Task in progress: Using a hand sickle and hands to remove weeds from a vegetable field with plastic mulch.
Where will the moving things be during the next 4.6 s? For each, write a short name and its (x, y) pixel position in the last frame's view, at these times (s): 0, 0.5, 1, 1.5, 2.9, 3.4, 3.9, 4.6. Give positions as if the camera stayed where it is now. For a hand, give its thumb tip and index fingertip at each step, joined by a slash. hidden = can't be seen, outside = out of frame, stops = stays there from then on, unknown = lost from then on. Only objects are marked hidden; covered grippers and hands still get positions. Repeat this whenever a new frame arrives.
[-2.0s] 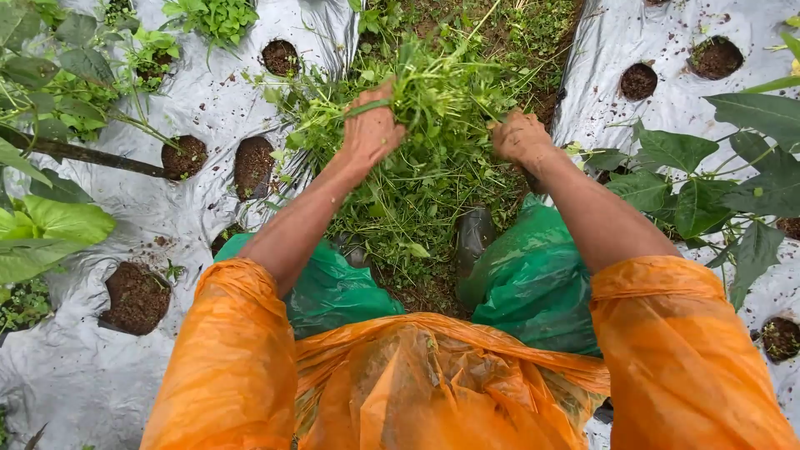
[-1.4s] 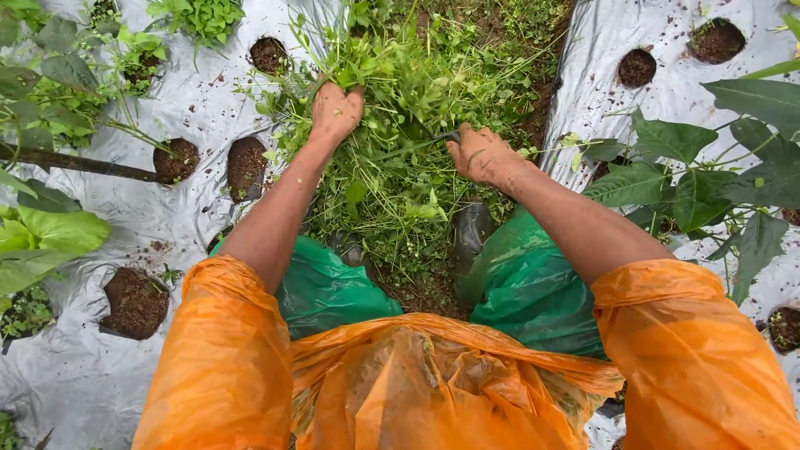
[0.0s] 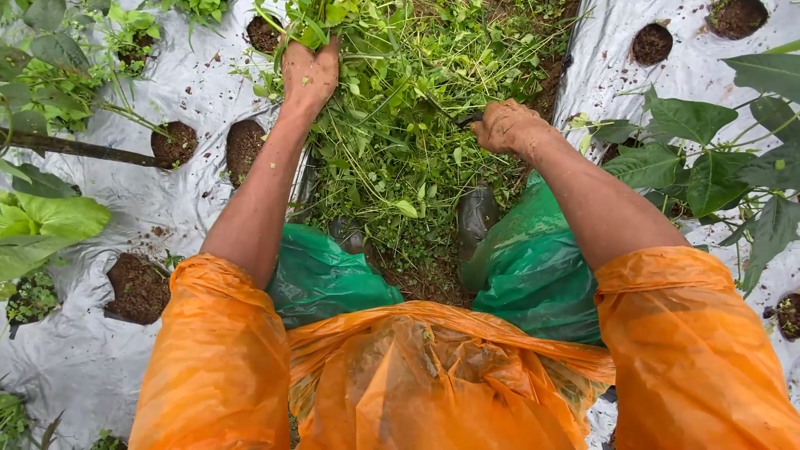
dark-handled hand sickle: (468, 120) (475, 103) (465, 58) (446, 95) (396, 99) (456, 52) (480, 16) (468, 49)
bunch of leafy green weeds: (319, 22) (317, 23) (318, 24) (397, 113) hidden hidden hidden hidden
thin green plant stem: hidden hidden hidden hidden (343, 13) (347, 16) (351, 21) (308, 26)
left hand: (336, 44)/(329, 66) (336, 42)/(324, 69) (335, 52)/(319, 75) (391, 164)/(383, 95) outside/(270, 13) unknown
right hand: (473, 121)/(494, 134) (480, 106)/(500, 109) (473, 65)/(483, 67) (450, 101)/(467, 84) (411, 109)/(421, 122) (465, 62)/(473, 71) (489, 33)/(500, 45) (479, 63)/(488, 67)

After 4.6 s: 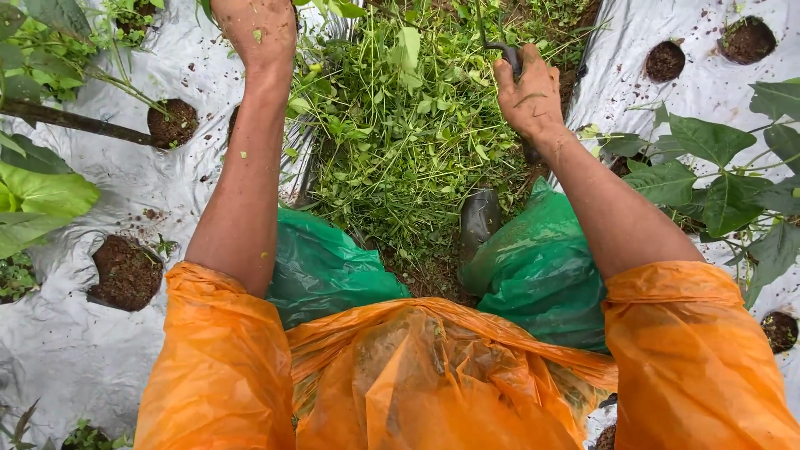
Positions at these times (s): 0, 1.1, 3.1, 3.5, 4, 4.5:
dark-handled hand sickle: (491, 46) (458, 51) (515, 23) (451, 80) (509, 70) (463, 69)
thin green plant stem: (335, 6) (358, 17) hidden (342, 15) hidden hidden
left hand: (212, 24)/(247, 42) (245, 61)/(274, 73) unknown
right hand: (501, 61)/(508, 66) (460, 69)/(467, 76) (521, 46)/(527, 45) (467, 98)/(473, 109) (498, 41)/(510, 1) (473, 78)/(481, 84)

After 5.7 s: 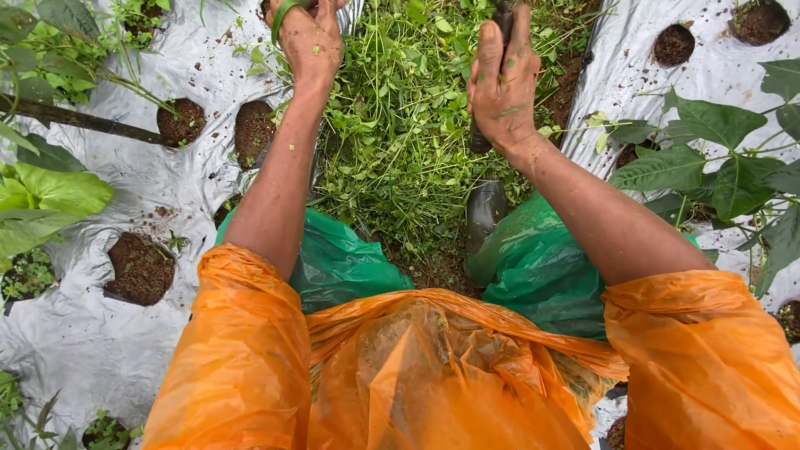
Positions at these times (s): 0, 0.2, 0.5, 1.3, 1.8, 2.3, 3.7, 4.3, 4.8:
dark-handled hand sickle: (502, 20) (439, 126) (452, 47) (455, 40) (438, 50) (465, 15) (455, 14) outside outside
thin green plant stem: hidden hidden hidden hidden hidden hidden (400, 16) (379, 12) (302, 22)
left hand: outside outside outside outside outside outside outside (364, 2)/outside (276, 1)/(282, 7)
right hand: (482, 37)/(494, 6) (447, 123)/(458, 128) (459, 64)/(466, 76) (458, 60)/(481, 54) (448, 67)/(458, 76) (461, 40)/(479, 32) (450, 46)/(469, 38) (428, 23)/(458, 20) (335, 32)/(357, 32)

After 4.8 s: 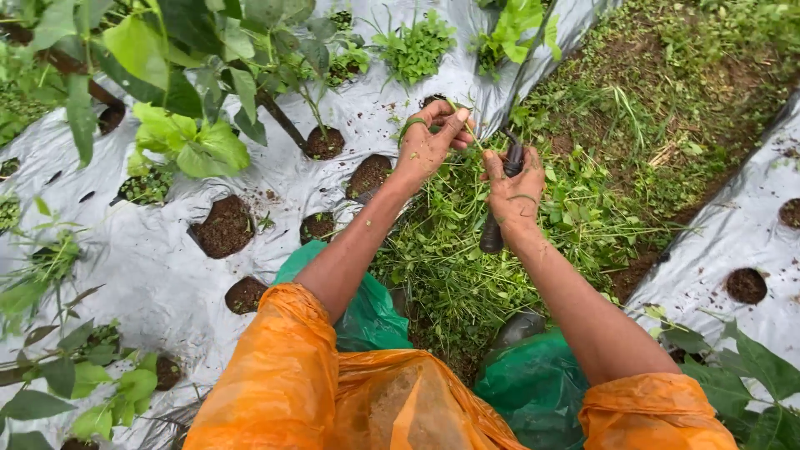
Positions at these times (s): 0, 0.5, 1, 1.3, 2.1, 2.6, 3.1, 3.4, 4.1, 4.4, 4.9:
dark-handled hand sickle: (506, 130) (450, 113) (476, 130) (524, 137) (581, 144) (572, 142) (572, 144) (574, 144) (573, 142) (561, 145) (537, 175)
thin green plant stem: (471, 131) (416, 111) (436, 113) (479, 131) (530, 140) (521, 132) (526, 139) (525, 142) (529, 153) (526, 167) (503, 125)
left hand: (467, 114)/(466, 117) (395, 92)/(401, 94) (427, 134)/(431, 111) (477, 112)/(467, 97) (525, 114)/(508, 105) (492, 105)/(485, 105) (520, 123)/(512, 119) (524, 132)/(511, 126) (508, 148)/(512, 133) (516, 163)/(508, 160) (475, 137)/(478, 136)
right hand: (488, 147)/(502, 154) (432, 138)/(452, 142) (451, 148)/(470, 154) (495, 160)/(515, 165) (549, 164)/(571, 168) (543, 161)/(560, 168) (543, 162)/(560, 169) (546, 162)/(564, 167) (551, 162)/(566, 166) (542, 164)/(559, 166) (539, 183)/(557, 199)

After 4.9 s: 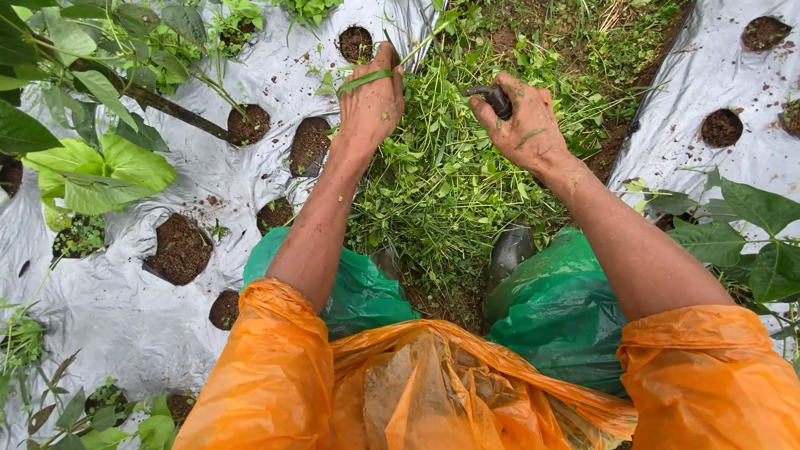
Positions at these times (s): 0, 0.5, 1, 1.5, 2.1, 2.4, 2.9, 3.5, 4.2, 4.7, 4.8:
dark-handled hand sickle: (470, 91) (468, 109) (460, 114) stops
thin green plant stem: (419, 46) (423, 43) (424, 56) (429, 46) (429, 51) stops
left hand: (393, 71)/(397, 69) (402, 54)/(401, 69) (401, 71)/(396, 86) (413, 68)/(407, 73) (410, 76)/(410, 86) (409, 78)/(406, 85) (410, 76)/(411, 84) (414, 81)/(413, 95) (411, 78)/(412, 109) (413, 86)/(414, 99) (416, 84)/(413, 88)
right hand: (474, 100)/(499, 111) (476, 116)/(501, 128) (470, 126)/(486, 133) (468, 117)/(488, 128) (468, 119)/(487, 131) (468, 118)/(487, 129) (467, 116)/(484, 129) (468, 114)/(479, 126) stops

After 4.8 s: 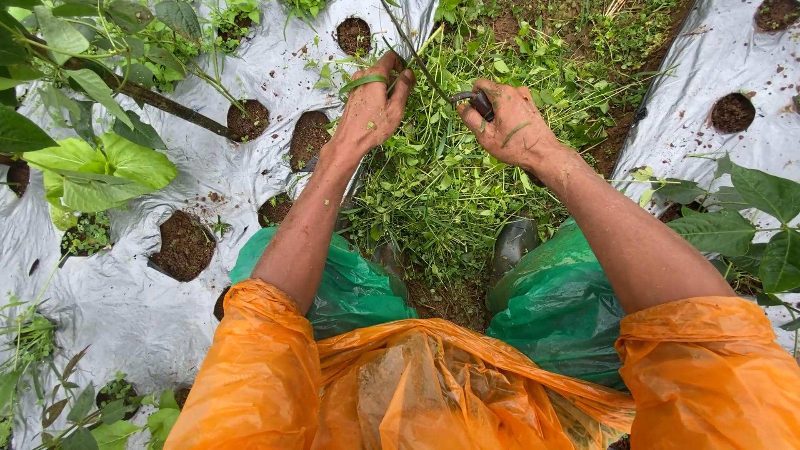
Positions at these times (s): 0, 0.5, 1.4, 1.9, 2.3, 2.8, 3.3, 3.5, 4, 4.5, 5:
dark-handled hand sickle: (452, 101) (454, 92) (459, 69) (479, 52) (504, 44) (493, 44) (486, 49) (487, 50) (490, 46) (496, 44) (497, 44)
thin green plant stem: (426, 45) (431, 38) (447, 78) (449, 79) (462, 81) (451, 65) (457, 79) (449, 87) stops
left hand: (410, 75)/(409, 79) (405, 68)/(410, 102) (437, 85)/(432, 118) (433, 85)/(427, 91) (396, 62)/(391, 63) (433, 86)/(440, 75) (440, 76)/(444, 78) (413, 52)/(427, 77) (408, 56)/(415, 77) (406, 64)/(422, 69) (405, 88)/(402, 71)
right hand: (461, 105)/(476, 113) (458, 95)/(481, 110) (454, 83)/(468, 78) (468, 73)/(482, 73) (494, 66)/(506, 61) (477, 61)/(484, 62) (471, 70)/(479, 72) (473, 71)/(479, 72) (477, 68)/(484, 64) (483, 67)/(489, 65) (485, 68)/(492, 66)

